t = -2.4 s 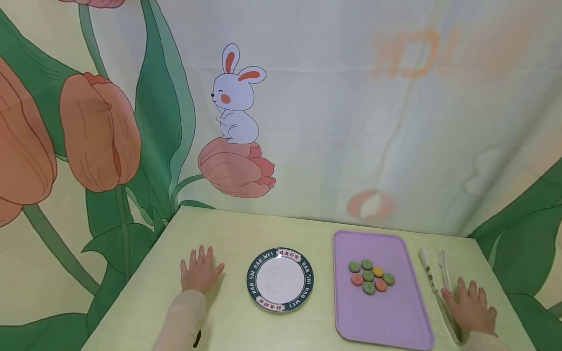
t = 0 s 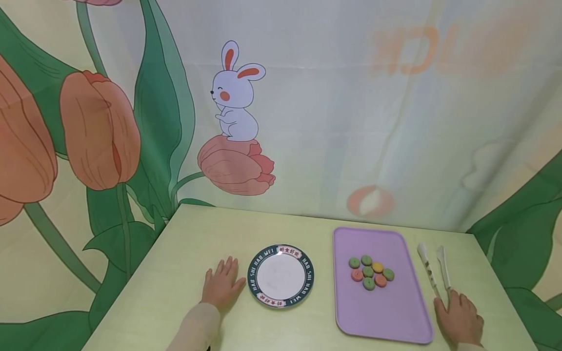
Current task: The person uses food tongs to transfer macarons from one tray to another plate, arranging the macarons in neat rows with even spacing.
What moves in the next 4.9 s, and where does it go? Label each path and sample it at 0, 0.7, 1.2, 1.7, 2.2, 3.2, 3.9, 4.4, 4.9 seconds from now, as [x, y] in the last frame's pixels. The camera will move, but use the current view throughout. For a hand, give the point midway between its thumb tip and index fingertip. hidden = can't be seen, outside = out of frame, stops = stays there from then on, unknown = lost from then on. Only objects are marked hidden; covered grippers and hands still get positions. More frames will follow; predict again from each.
white food tongs: [440, 283] [440, 282] [441, 282] [439, 282] [434, 276] [417, 270] [407, 266] [401, 266] [399, 267]
left hand: [239, 258] [245, 258] [250, 261] [252, 263] [254, 265] [255, 268] unknown
right hand: [420, 281] [423, 287] [423, 287] [422, 287] [424, 282] [413, 276] [405, 272] stops

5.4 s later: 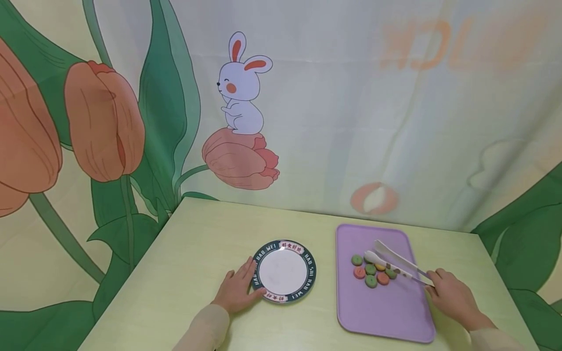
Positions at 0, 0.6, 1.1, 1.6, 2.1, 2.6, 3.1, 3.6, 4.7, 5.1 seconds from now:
white food tongs: [401, 266] [401, 266] [401, 266] [400, 265] [398, 266] [396, 266] [396, 265] [395, 263] [385, 261] [379, 259]
green macaron: [369, 259] [369, 259] [369, 259] [369, 259] [369, 259] [371, 253] [371, 252] [370, 250] [357, 249] [351, 246]
right hand: [404, 270] [404, 271] [404, 270] [402, 270] [400, 270] [400, 270] [400, 270] [398, 268] [389, 265] [383, 263]

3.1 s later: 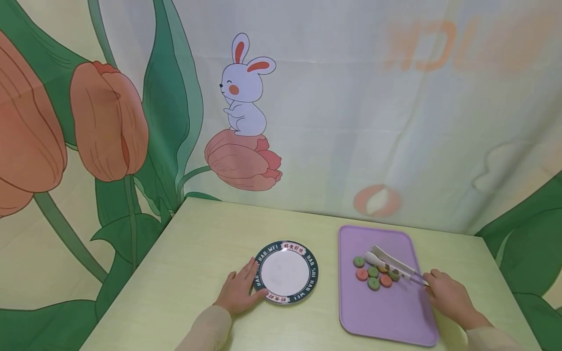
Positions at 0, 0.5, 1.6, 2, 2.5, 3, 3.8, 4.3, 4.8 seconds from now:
white food tongs: [399, 267] [397, 265] [387, 263] [381, 261] [370, 260] [360, 261] [350, 259] [341, 258] [334, 257]
green macaron: [373, 253] [372, 251] [360, 250] [353, 247] [342, 249] [332, 250] [322, 249] [314, 249] [307, 248]
right hand: [402, 272] [401, 270] [392, 267] [386, 265] [377, 262] [367, 262] [358, 262] [349, 260] [344, 259]

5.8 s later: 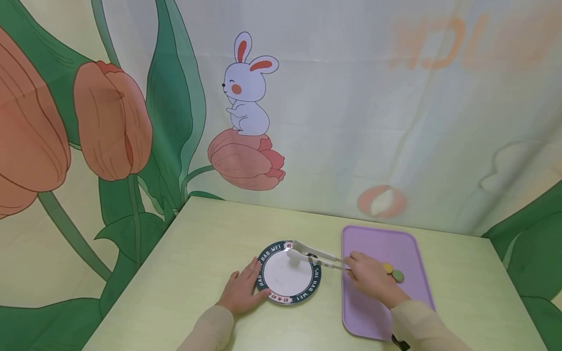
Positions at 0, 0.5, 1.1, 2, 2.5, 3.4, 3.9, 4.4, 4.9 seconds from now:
white food tongs: [321, 257] [315, 257] [309, 259] [303, 261] [302, 261] [312, 264] [317, 267] [325, 270] [333, 270]
green macaron: [295, 250] [289, 249] [284, 251] [280, 254] [277, 255] stops
right hand: [333, 258] [328, 258] [321, 260] [316, 261] [314, 261] [326, 263] [331, 264] [340, 268] [346, 267]

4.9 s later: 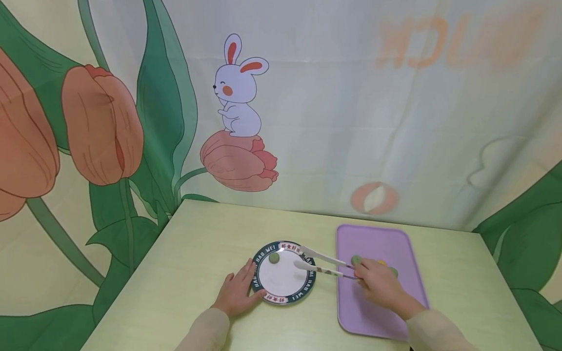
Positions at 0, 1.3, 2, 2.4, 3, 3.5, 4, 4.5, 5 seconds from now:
white food tongs: [329, 266] [351, 265] [361, 264] [367, 264] [374, 266] [379, 266] [381, 266] stops
right hand: [342, 263] [359, 263] [367, 264] [372, 266] [378, 269] [382, 269] [386, 270] stops

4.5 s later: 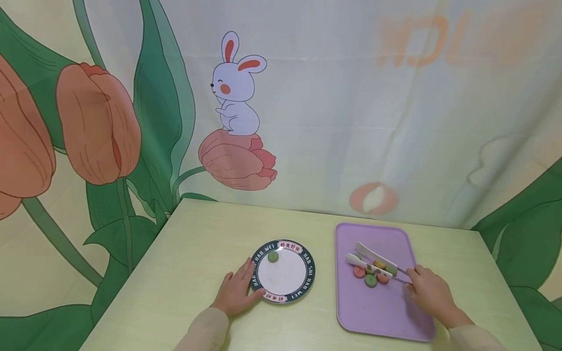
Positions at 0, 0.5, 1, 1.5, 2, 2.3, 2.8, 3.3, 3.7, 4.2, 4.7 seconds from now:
white food tongs: [382, 265] [382, 265] [382, 266] [380, 265] [378, 261] [377, 259] [371, 258] [363, 258] [356, 257] [348, 256] [344, 255]
green macaron: [358, 256] [358, 256] [357, 254] [356, 251] [354, 248] [351, 247] [346, 247] [337, 246] [330, 246] [322, 246] [317, 245]
right hand: [387, 269] [388, 267] [387, 267] [386, 266] [384, 263] [382, 262] [378, 261] [371, 260] [365, 258] [358, 258] [354, 256]

